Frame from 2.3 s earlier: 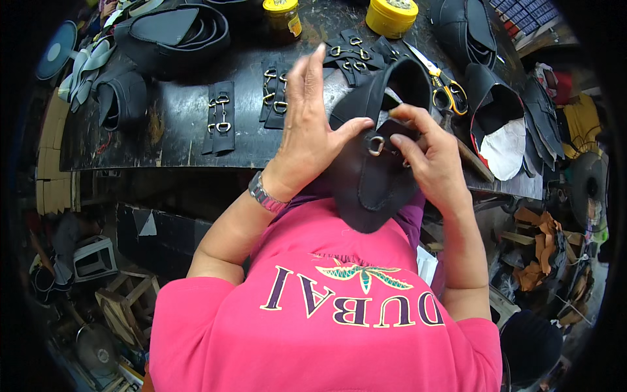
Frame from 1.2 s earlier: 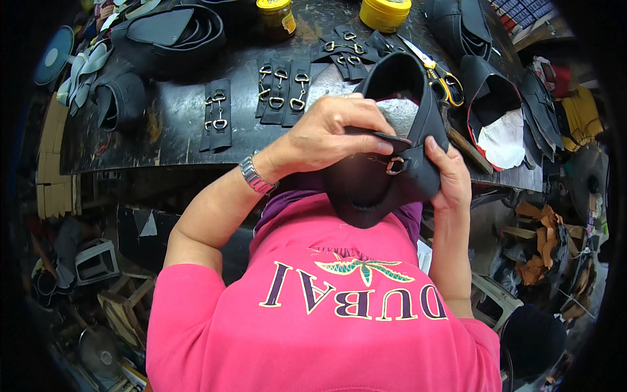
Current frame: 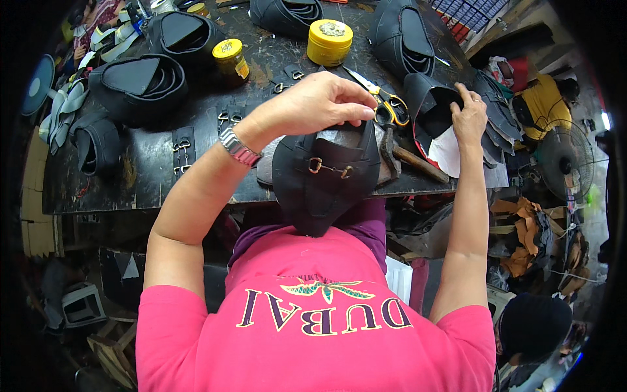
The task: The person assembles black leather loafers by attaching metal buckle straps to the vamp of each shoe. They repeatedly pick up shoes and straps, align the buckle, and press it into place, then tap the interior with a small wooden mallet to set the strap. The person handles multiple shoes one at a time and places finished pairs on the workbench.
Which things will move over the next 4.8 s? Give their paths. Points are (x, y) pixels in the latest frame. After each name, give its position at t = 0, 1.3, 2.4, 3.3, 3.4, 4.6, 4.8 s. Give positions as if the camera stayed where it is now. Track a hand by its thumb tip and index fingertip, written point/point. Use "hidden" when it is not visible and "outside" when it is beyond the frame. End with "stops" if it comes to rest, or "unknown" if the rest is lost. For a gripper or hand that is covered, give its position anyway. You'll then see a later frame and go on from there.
black loafer upper with gold buckle: (326, 167) (318, 146) (318, 146) (318, 146) (318, 146) (318, 146) (329, 169)
black loafer upper with gold buckle: (433, 120) (404, 197) (380, 204) (378, 216) (377, 216) (441, 157) (434, 156)
left hand: (370, 113)/(372, 107) (401, 177)/(411, 157) (358, 188)/(377, 133) (378, 216)/(383, 207) (377, 217)/(383, 208) (316, 121)/(314, 92) (306, 151)/(293, 112)
right hand: (457, 103)/(459, 86) (467, 194)/(463, 172) (402, 200)/(397, 184) (418, 217)/(414, 197) (417, 217)/(412, 197) (476, 169)/(469, 154) (468, 167)/(457, 151)

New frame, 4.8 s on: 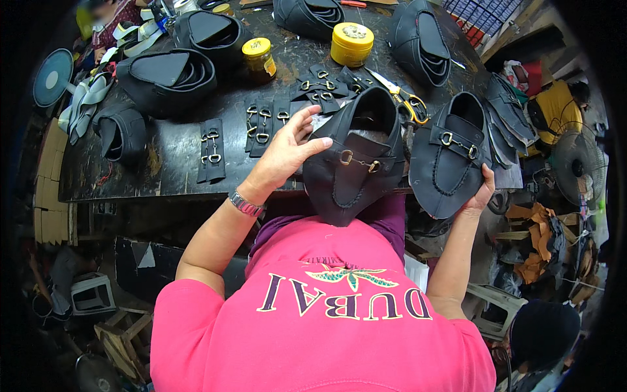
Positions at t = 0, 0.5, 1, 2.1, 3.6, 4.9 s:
black loafer upper with gold buckle: (355, 159) (357, 157) (347, 150) (348, 144) (345, 192) (346, 189)
black loafer upper with gold buckle: (451, 155) (457, 153) (439, 150) (426, 128) stops
left hand: (332, 143)/(319, 107) (317, 132)/(338, 132) (306, 118)/(329, 119) (296, 119)/(326, 117) (363, 110)/(369, 149) (342, 163)/(371, 131)
right hand: (484, 165)/(473, 150) (489, 173)/(477, 155) (471, 165)/(460, 148) (448, 137)/(442, 129) (385, 174)/(376, 161) (400, 169)/(391, 160)

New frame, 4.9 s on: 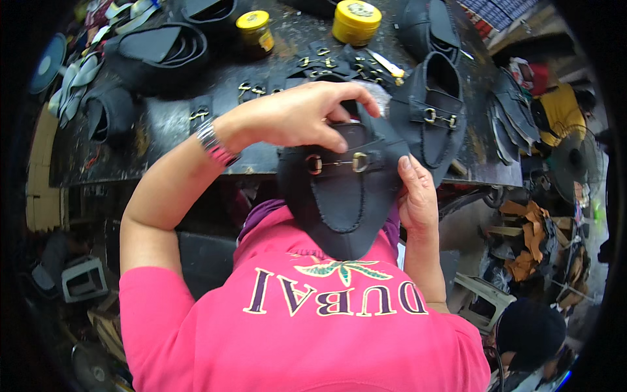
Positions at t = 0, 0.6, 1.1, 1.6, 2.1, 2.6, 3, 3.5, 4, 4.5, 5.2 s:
black loafer upper with gold buckle: (343, 174) (328, 134) (283, 140) (314, 159) (429, 85) (522, 76) (502, 93) (504, 102) stops
black loafer upper with gold buckle: (431, 118) (425, 122) (344, 96) (314, 125) (448, 57) (522, 60) (502, 83) (504, 92) stops
left hand: (341, 148)/(374, 114) (329, 116)/(356, 91) (247, 108)/(250, 93) (269, 156)/(262, 123) (408, 107)/(405, 74) (434, 121)/(437, 109) (346, 125)/(351, 115) (361, 144)/(367, 135) (374, 151)/(383, 142) (332, 166)/(345, 153) (465, 152)/(465, 149)
right hand: (402, 157)/(392, 147) (452, 107)/(453, 88) (394, 62)/(389, 47) (320, 141)/(314, 116) (450, 100)/(472, 74) (514, 52)/(516, 47) (495, 71)/(500, 73) (497, 83)/(512, 77) (486, 76)/(500, 58) (515, 145)/(528, 149) (506, 182)/(515, 176)

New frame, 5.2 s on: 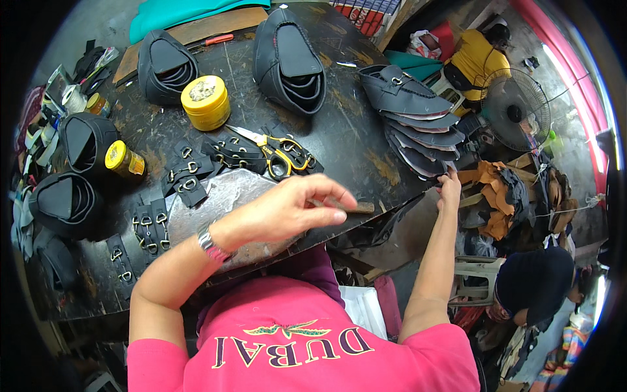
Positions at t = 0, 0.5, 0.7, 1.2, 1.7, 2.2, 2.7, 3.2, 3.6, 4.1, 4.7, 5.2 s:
stack of nested black shoe uppers: (290, 61) (290, 61) (290, 61) (281, 56) (276, 62) (267, 64) (267, 64) (267, 64) (271, 54) (278, 57) (279, 60) (284, 63)
wooden-handled hammer: (359, 208) (359, 208) (359, 208) (359, 208) (359, 208) (293, 213) (346, 175) (290, 162) stops
black stitched loafer upper: (294, 54) (294, 54) (294, 54) (287, 50) (285, 53) (274, 56) (274, 56) (274, 56) (278, 48) (287, 49) (291, 49) (292, 50)
left hand: (343, 215)/(349, 204) (372, 91)/(370, 90) (383, 111)/(385, 109) (290, 194)/(297, 180) (216, 257)/(223, 244) unknown
right hand: (438, 176)/(446, 164) (444, 177)/(449, 162) (462, 164)/(470, 158) (289, 100)/(300, 82) (322, 97)/(324, 73) (340, 211)/(326, 196) (374, 183)/(372, 163) (326, 101)/(327, 79) (318, 91)/(324, 79) (323, 89)/(326, 77) (330, 88)/(331, 76) (331, 88)/(333, 76)

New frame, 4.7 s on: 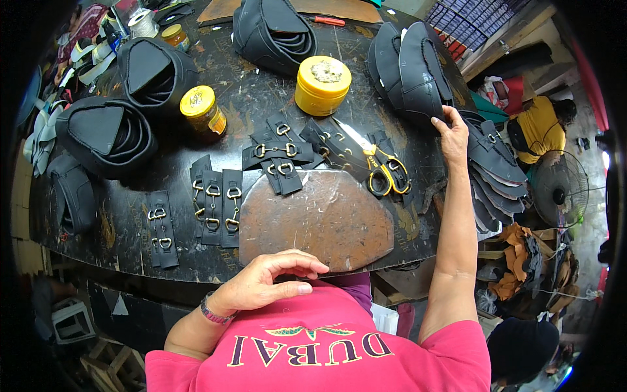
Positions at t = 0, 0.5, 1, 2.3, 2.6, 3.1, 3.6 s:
black stitched loafer upper: (422, 72) (424, 73) (319, 233) (294, 253) (293, 255) (291, 258) (296, 243)
black strap with gold buckle: (395, 171) (395, 171) hidden (406, 175) (399, 162) (410, 149) (442, 154)
black strap with gold buckle: hidden hidden hidden (392, 162) (394, 161) (397, 158) (423, 168)
left hand: (309, 289)/(324, 270) (308, 286)/(323, 268) (220, 166)/(285, 178) (247, 213)/(282, 211) unknown
right hand: (433, 119)/(437, 108) (434, 120)/(439, 109) (417, 206)/(411, 205) (406, 171)/(407, 158) (389, 173)/(395, 142) (407, 156)/(410, 135) (437, 150)/(434, 138)

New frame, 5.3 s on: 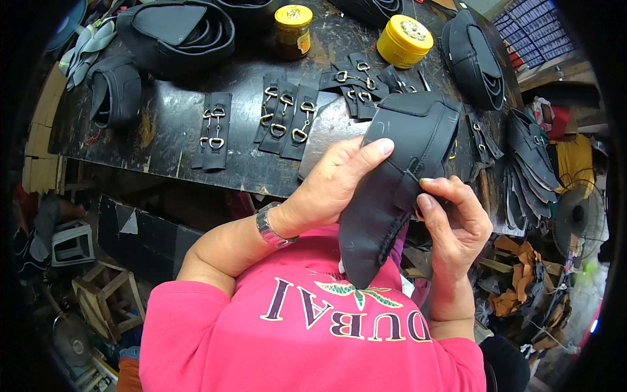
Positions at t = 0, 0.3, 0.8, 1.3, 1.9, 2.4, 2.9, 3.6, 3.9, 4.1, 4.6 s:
black stitched loafer upper: (397, 181) (393, 179) (391, 178) (391, 178) (382, 179) (383, 182) (383, 184) (374, 179) (366, 180) (360, 179) (343, 181)
black strap with gold buckle: (411, 194) (410, 184) (432, 191) (408, 181) (401, 177) (405, 171) (403, 179) (398, 188) (384, 188) (380, 189) (356, 186)
left hand: (384, 139)/(407, 146) (384, 138)/(407, 145) (384, 141)/(404, 143) (383, 140)/(403, 144) (390, 157)/(395, 145) (390, 149)/(396, 142) (388, 157)/(393, 145) (368, 168)/(373, 146) (350, 167)/(355, 144) (345, 166)/(348, 146) (308, 154)/(307, 131)
right hand: (425, 200)/(429, 178) (419, 190)/(426, 175) (430, 195)/(438, 182) (415, 185)/(422, 171) (399, 193)/(409, 164) (409, 188)/(406, 168) (401, 197)/(394, 175) (407, 193)/(419, 173) (410, 196)/(426, 173) (413, 200)/(434, 171) (392, 194)/(415, 167)

